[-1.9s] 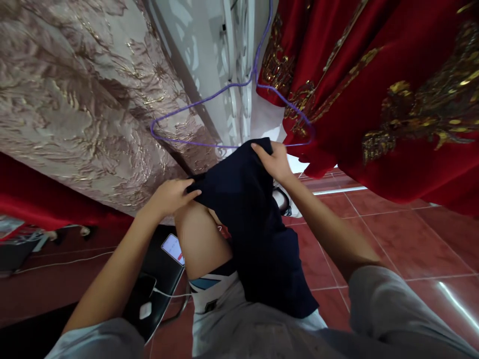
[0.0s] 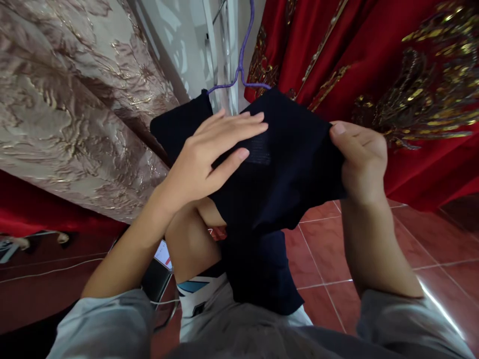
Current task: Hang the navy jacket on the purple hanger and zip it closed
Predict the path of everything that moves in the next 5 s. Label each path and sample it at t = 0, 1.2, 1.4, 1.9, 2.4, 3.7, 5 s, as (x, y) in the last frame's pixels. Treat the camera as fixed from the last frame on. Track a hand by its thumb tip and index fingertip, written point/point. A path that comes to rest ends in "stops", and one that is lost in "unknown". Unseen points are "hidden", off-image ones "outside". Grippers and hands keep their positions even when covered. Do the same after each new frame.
navy jacket: (258, 184) (230, 193) (236, 177) (240, 185) (241, 180) (239, 186) (239, 224)
purple hanger: (239, 98) (183, 117) (203, 76) (217, 108) stops
left hand: (248, 148)/(257, 136) (157, 138)/(138, 110) (193, 172)/(201, 153) (222, 194)/(225, 189) (227, 203)/(203, 191) (165, 142)/(173, 145) (183, 204)/(181, 202)
right hand: (329, 123)/(317, 145) (278, 100)/(274, 119) (324, 74)/(314, 96) (290, 174)/(294, 179) (234, 200)/(234, 214) (214, 180)/(219, 192) (234, 153)/(234, 160)

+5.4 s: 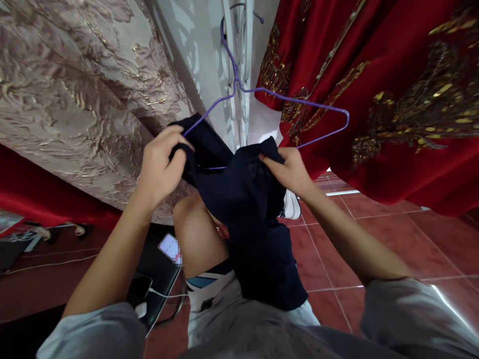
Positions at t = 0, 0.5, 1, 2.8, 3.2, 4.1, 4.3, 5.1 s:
navy jacket: (247, 209) (264, 183) (256, 181) (246, 184) (250, 176) (250, 178) (254, 182) (258, 197)
purple hanger: (243, 107) (232, 105) (232, 104) (251, 99) (243, 102) stops
left hand: (184, 151)/(191, 147) (194, 115)/(187, 106) (200, 112)/(193, 114) unknown

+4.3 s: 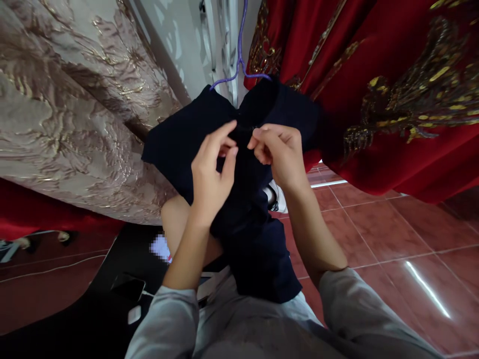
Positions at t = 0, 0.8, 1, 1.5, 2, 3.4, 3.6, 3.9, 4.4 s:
navy jacket: (243, 179) (250, 194) (251, 225) (257, 244) (247, 217) (250, 185) (252, 175) (258, 174) (260, 196)
purple hanger: (239, 88) (239, 88) (239, 88) (239, 88) (239, 88) (234, 90) (245, 87) (247, 77) (223, 67)
left hand: (237, 150)/(238, 132) (197, 184)/(198, 193) (217, 187)/(219, 190) (231, 202)/(244, 207) (187, 189)/(180, 190) (191, 105)/(187, 93) (179, 128)/(177, 124) (177, 123)/(177, 114) (200, 144)/(202, 134)
right hand: (251, 122)/(251, 148) (254, 187)/(252, 201) (252, 192)/(254, 184) (242, 225)/(253, 227) (238, 133)/(242, 142) unknown

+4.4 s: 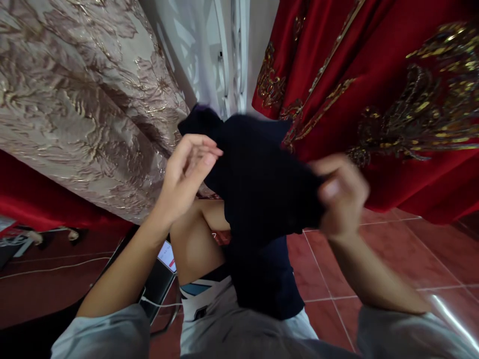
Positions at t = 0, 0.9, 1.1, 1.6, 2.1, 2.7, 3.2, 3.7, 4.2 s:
navy jacket: (262, 204) (232, 184) (238, 183) (242, 182) stops
purple hanger: (236, 99) (203, 86) (224, 108) (229, 117) stops
left hand: (213, 159)/(215, 150) (191, 181)/(198, 165) (227, 191)/(235, 168) (232, 206)/(232, 197) (239, 210)/(230, 201) (243, 214)/(245, 213) (246, 218)/(245, 203) (245, 206)/(250, 208) (248, 201)/(248, 204)
right hand: (321, 185)/(307, 182) (300, 90)/(299, 107) (332, 111)/(324, 130) (273, 199)/(272, 205) (240, 215)/(239, 222) (242, 213)/(242, 226) (252, 208)/(248, 221) (245, 210)/(245, 224) (248, 205)/(252, 207)

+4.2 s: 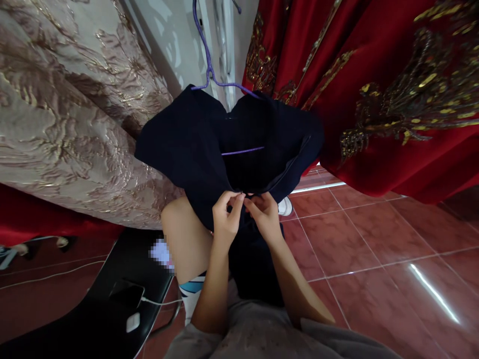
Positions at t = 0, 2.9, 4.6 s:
navy jacket: (234, 172) (256, 227) (250, 181)
left hand: (243, 195)/(244, 197) (227, 208)/(215, 206) (168, 104)/(169, 120)
right hand: (244, 199)/(247, 200) (261, 180)/(271, 185) unknown

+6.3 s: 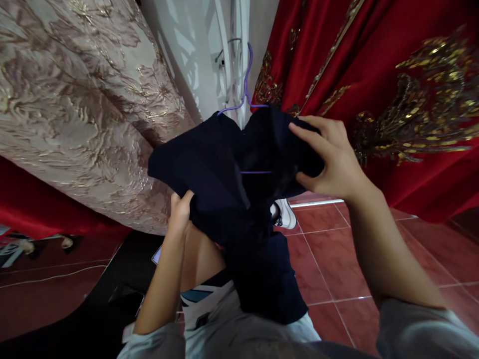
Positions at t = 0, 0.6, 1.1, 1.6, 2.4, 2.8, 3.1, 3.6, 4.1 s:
navy jacket: (239, 194) (238, 188) (240, 187) (247, 195) (244, 195) (244, 194) (245, 194) (255, 184) (259, 242)
left hand: (195, 186)/(190, 180) (195, 211)/(183, 203) (243, 214)/(241, 219) (236, 180)/(235, 167) (238, 148)/(236, 150) (242, 148)/(239, 151) (241, 141)/(236, 146) (212, 159)/(210, 167) (256, 181)/(256, 182)
right hand: (287, 172)/(290, 123) (245, 210)/(248, 220) (244, 202)/(244, 213) (245, 150)/(246, 168) (242, 139)/(240, 154) (247, 138)/(247, 152) (238, 151)/(240, 162) (249, 186)/(248, 193) (262, 194)/(252, 189)

